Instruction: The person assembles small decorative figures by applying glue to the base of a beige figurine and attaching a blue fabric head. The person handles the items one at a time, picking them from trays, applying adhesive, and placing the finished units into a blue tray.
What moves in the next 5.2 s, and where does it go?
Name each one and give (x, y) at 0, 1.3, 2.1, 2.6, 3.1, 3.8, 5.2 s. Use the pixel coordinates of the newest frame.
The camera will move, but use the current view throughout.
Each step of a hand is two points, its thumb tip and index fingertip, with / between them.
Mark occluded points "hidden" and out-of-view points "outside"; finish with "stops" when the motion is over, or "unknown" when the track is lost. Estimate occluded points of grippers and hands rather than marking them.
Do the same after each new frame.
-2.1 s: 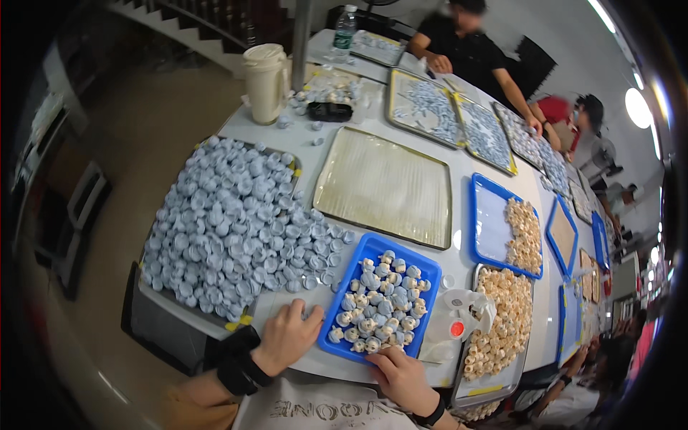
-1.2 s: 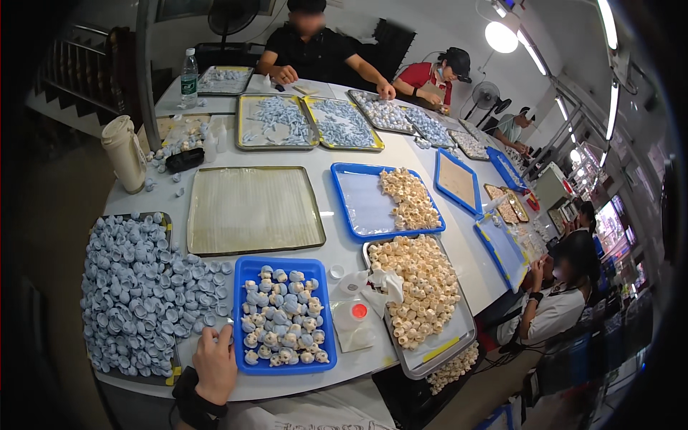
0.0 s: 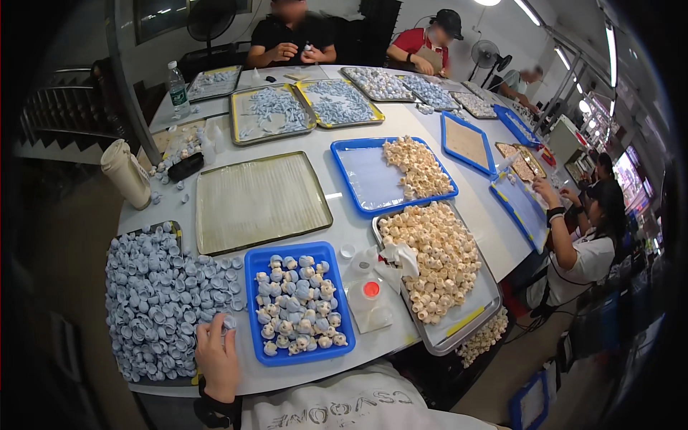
handful of light blue caps: (228, 322) (301, 379) (304, 383) (313, 374) (311, 373) (318, 380) (314, 375)
beige figurine head: hidden hidden hidden hidden (469, 304) (348, 375) (332, 371)
left hand: (229, 334)/(224, 318) (292, 383)/(307, 372) (293, 364)/(320, 364) (312, 372)/(327, 367) (301, 363)/(326, 367) (315, 371)/(336, 374) (319, 373)/(330, 371)
right hand: (421, 329)/(418, 322) (314, 385)/(302, 365) (329, 378)/(316, 362) (339, 380)/(329, 353) (461, 306)/(467, 295) (356, 378)/(341, 366) (336, 376)/(330, 360)

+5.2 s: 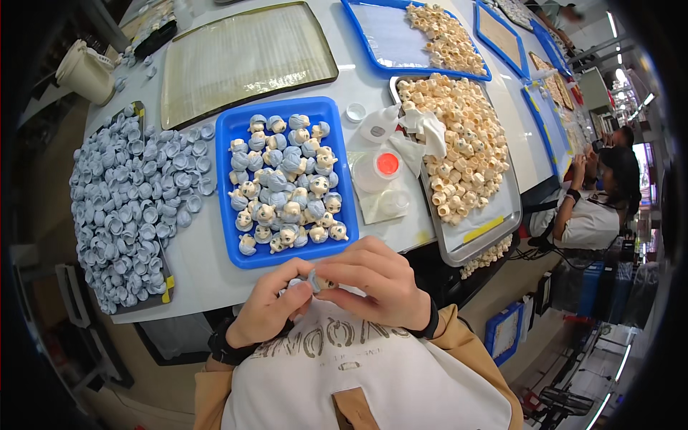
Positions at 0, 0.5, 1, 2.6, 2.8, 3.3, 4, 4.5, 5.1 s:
handful of light blue caps: (301, 286) (298, 278) (298, 282) (228, 284) (257, 286) (275, 286) (285, 291) (292, 290) (289, 287)
beige figurine head: (326, 283) (442, 208) (407, 202) hidden hidden hidden hidden hidden hidden
beige figurine head: hidden hidden hidden hidden hidden (486, 209) (318, 283) (422, 204) (404, 201)
left hand: (307, 284)/(322, 279) (301, 279)/(313, 278) (299, 283)/(313, 279) (208, 252)/(236, 276) (260, 286)/(273, 277) (297, 299)/(290, 258) (305, 304)/(305, 272) stops
right hand: (330, 291)/(323, 270) (428, 210)/(433, 186) (410, 210)/(414, 199) (302, 237)/(298, 196) (495, 205)/(501, 190) (477, 214)/(486, 204) (323, 291)/(303, 272) (419, 214)/(426, 197) (404, 209)/(411, 197)

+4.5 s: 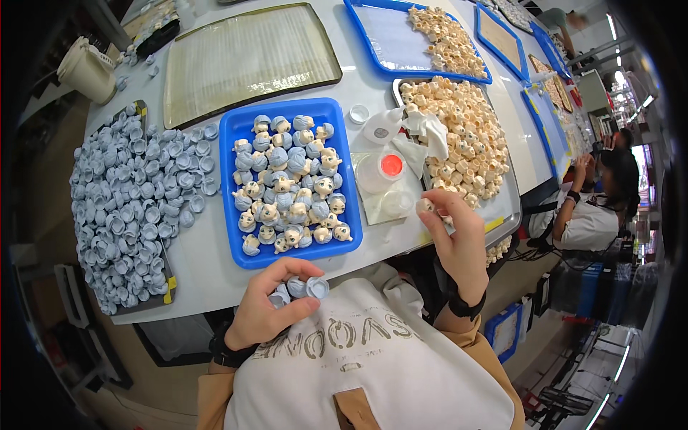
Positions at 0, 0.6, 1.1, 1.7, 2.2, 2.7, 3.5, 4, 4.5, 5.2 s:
handful of light blue caps: (298, 289) (294, 286) (290, 281) (293, 286) (290, 289) (255, 284) (231, 276) (208, 317) (292, 287) (293, 278)
beige figurine head: (426, 205) (408, 201) (412, 204) (330, 286) (323, 284) (323, 252) hidden hidden hidden hidden
beige figurine head: hidden hidden hidden hidden hidden hidden (499, 191) (512, 212) (335, 285) (320, 274)
left hand: (314, 304)/(313, 273) (311, 302)/(311, 272) (311, 292)/(303, 259) (323, 304)/(312, 274) (325, 301)/(313, 257) (283, 283)/(270, 249) (257, 272)/(237, 261) (232, 315)/(216, 287) (300, 281)/(318, 264) (300, 264)/(322, 257)
right hand: (423, 215)/(430, 198) (408, 210)/(415, 198) (415, 214)/(425, 203) (342, 296)/(340, 276) (332, 301)/(321, 272) (322, 264)/(320, 233) (497, 200)/(499, 186) (508, 219)/(515, 204) (338, 298)/(329, 275) (328, 285)/(326, 267)

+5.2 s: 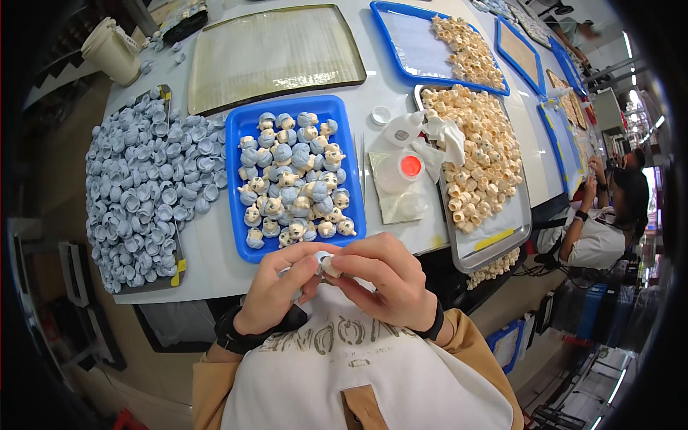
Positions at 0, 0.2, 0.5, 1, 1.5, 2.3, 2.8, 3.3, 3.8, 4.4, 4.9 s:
handful of light blue caps: (304, 269) (306, 268) (297, 258) (299, 261) (310, 264) (296, 270) (293, 269) (285, 261) (271, 253) (311, 266) (316, 266)
beige figurine head: (332, 266) (330, 266) (425, 216) (422, 203) (429, 209) (336, 271) (336, 266) (317, 257) (314, 219) (346, 226) (346, 226)
beige figurine head: hidden hidden hidden hidden hidden hidden hidden hidden hidden (496, 213) (383, 270)
left hand: (313, 255)/(335, 251) (313, 255)/(332, 240) (304, 253)/(320, 234) (306, 263)/(320, 239) (311, 257)/(329, 246) (318, 271)/(324, 258) (317, 265)/(323, 251) (306, 251)/(310, 231) (286, 252)/(291, 227) (303, 254)/(327, 247) (319, 259)/(336, 246)
right hand: (339, 278)/(339, 258) (339, 280)/(339, 260) (427, 228)/(436, 205) (424, 210)/(428, 197) (432, 222)/(442, 204) (349, 282)/(348, 262) (350, 279)/(346, 259) (312, 275)/(315, 242) (317, 236)/(315, 205) (494, 216)/(498, 203) (388, 280)/(380, 259)

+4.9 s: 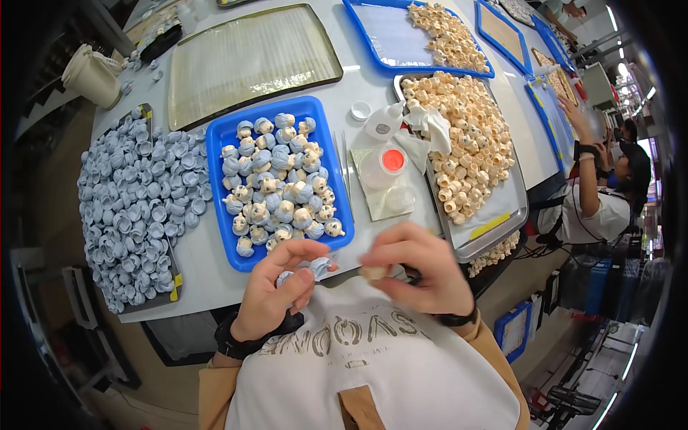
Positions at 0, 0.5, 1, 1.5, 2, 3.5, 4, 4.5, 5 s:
handful of light blue caps: (305, 272) (294, 272) (299, 269) (296, 268) (297, 266) (274, 289) (285, 294) (291, 295) (281, 286)
beige figurine head: (373, 271) (324, 262) (379, 246) (414, 198) (413, 201) (314, 287) (328, 286) (326, 296) (302, 271)
left hand: (307, 264)/(324, 249) (302, 268)/(313, 246) (304, 272)/(314, 243) (298, 276)/(310, 244) (299, 274)/(309, 242) (305, 297)/(311, 268) (311, 289)/(313, 244) (326, 300)/(337, 273) (304, 283)/(318, 263)
right hand: (380, 280)/(368, 260) (327, 273)/(322, 250) (379, 256)/(378, 230) (414, 207)/(423, 192) (418, 210)/(427, 199) (325, 303)/(321, 279) (321, 313)/(318, 270) (329, 323)/(324, 281) (414, 139)/(413, 114)

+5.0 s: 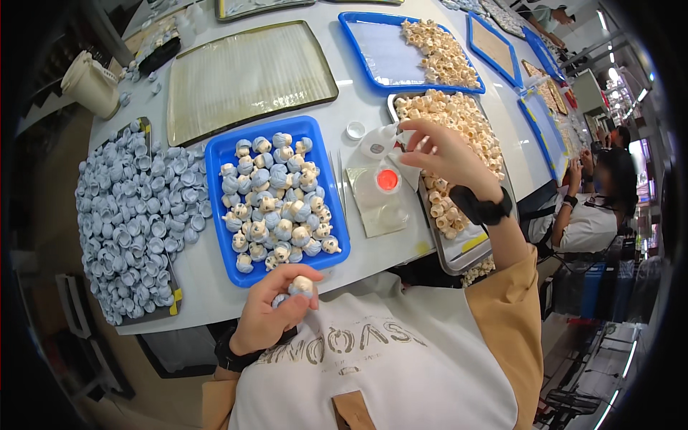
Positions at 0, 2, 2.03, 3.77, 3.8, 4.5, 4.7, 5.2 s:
handful of light blue caps: (282, 300) (276, 297) (276, 297) (272, 291) (271, 291) (266, 290) stops
beige figurine head: (302, 286) (295, 284) (295, 284) (281, 282) (280, 282) (275, 281) stops
white squeeze glue bottle: (380, 143) (438, 241) (437, 239) (381, 137) stops
left hand: (304, 297)/(316, 278) (299, 293)/(308, 275) (300, 294)/(309, 275) (284, 291)/(294, 275) (284, 290)/(293, 274) (276, 287)/(287, 272) stops
right hand: (407, 158)/(406, 133) (437, 249)/(434, 222) (438, 247)/(436, 221) (389, 220)/(411, 175) (389, 216)/(408, 173) (382, 196)/(397, 170) (381, 197)/(395, 176) (381, 201)/(387, 179)

